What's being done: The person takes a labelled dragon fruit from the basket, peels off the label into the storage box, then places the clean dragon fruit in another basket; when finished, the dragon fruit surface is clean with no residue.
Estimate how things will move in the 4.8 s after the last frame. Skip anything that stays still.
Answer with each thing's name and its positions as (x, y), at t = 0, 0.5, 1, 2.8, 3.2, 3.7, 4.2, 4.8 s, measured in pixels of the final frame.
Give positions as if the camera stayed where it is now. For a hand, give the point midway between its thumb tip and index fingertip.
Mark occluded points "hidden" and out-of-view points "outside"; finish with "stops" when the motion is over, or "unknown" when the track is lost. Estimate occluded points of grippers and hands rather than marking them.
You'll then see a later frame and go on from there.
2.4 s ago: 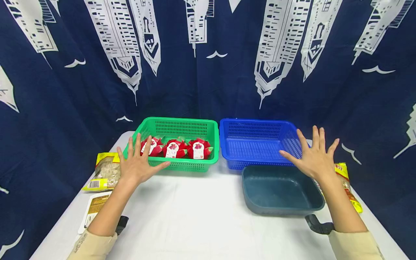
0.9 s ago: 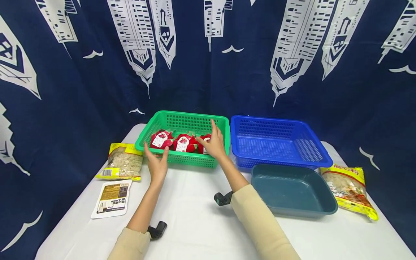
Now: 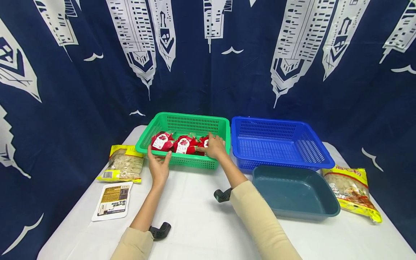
red dragon fruit: (205, 144) (209, 134) (211, 169) (205, 192) (210, 193) (210, 193) stops
white fruit label: hidden (211, 136) (221, 175) (218, 193) (218, 192) (218, 193) (246, 194) (280, 195)
right hand: (207, 140) (211, 129) (212, 167) (222, 191) (228, 187) (230, 190) unknown

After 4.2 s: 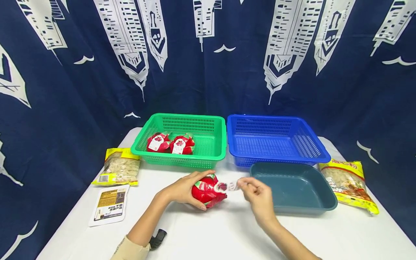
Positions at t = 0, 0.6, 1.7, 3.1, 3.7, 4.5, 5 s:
red dragon fruit: (207, 191) (209, 191) (208, 191) (223, 173) (261, 117) (257, 139) (281, 142)
white fruit label: (242, 192) (276, 192) (267, 186) stops
left hand: (215, 189) (215, 189) (215, 189) (222, 170) (262, 116) (262, 136) (284, 138)

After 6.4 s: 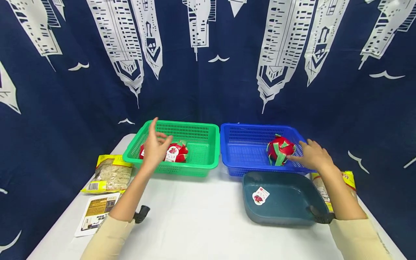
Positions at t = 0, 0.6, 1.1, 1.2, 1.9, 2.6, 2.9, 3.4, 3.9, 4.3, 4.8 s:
red dragon fruit: (176, 153) (176, 153) (173, 153) (173, 153) (184, 137) (206, 211) (205, 220) (201, 205) (200, 202) stops
white fruit label: (172, 154) (172, 154) (170, 154) (170, 154) (181, 143) (209, 224) (210, 228) (209, 209) (211, 202) (210, 199) (209, 199)
left hand: (172, 127) (153, 156) (153, 157) (153, 157) (153, 156) (153, 156) (154, 157) (153, 156) (151, 153) (203, 187) (209, 196)
right hand: (296, 148) (191, 118) (176, 146) (176, 146) (188, 132) (208, 208) (207, 214) (211, 196) (215, 194) (218, 190) (219, 193)

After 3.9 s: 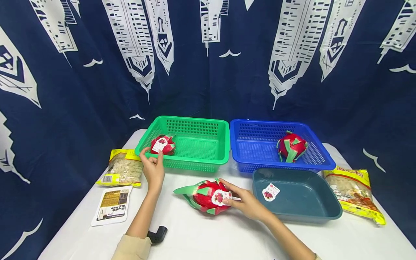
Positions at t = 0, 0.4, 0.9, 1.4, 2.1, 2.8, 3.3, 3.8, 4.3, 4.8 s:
white fruit label: (222, 198) (221, 195) (220, 195) (221, 194) (275, 180) (283, 197) stops
left hand: (162, 149) (214, 183) (220, 192) (220, 192) (221, 194) (221, 194) (221, 193) (221, 193) (220, 192) (217, 192)
right hand: (226, 190) (229, 186) (230, 189) (234, 191) (289, 175) (286, 187) (286, 190) (284, 195) (315, 153) (322, 156)

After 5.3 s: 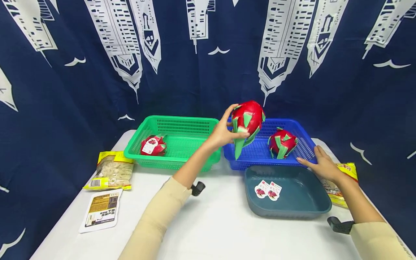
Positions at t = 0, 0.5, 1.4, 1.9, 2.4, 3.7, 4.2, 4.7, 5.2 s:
red dragon fruit: (248, 120) (255, 134) (262, 141) (258, 143) stops
red dragon fruit: (153, 146) (153, 146) (153, 146) (153, 146) (153, 146) (148, 146) (166, 147) (173, 147) (188, 136)
white fruit label: (150, 146) (150, 146) (150, 146) (150, 146) (150, 146) (146, 146) (165, 147) (172, 146) (192, 140)
left hand: (247, 121) (259, 132) (264, 139) (243, 121) (151, 131) (153, 154) stops
right hand: (313, 152) (313, 152) (312, 153) (312, 152) (283, 146) (156, 136) (168, 140) (177, 137) (195, 132)

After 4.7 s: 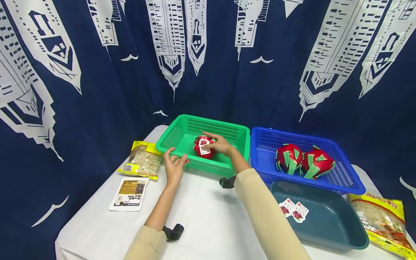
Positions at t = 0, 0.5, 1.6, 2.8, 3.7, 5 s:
red dragon fruit: (205, 147) (229, 140) (227, 201) (229, 201) stops
white fruit label: (204, 147) (232, 144) (235, 202) (235, 203) (253, 205) (317, 217)
left hand: (185, 151) (185, 151) (186, 152) (235, 201) stops
right hand: (208, 139) (232, 136) (242, 197) (248, 203) (271, 203) (318, 213)

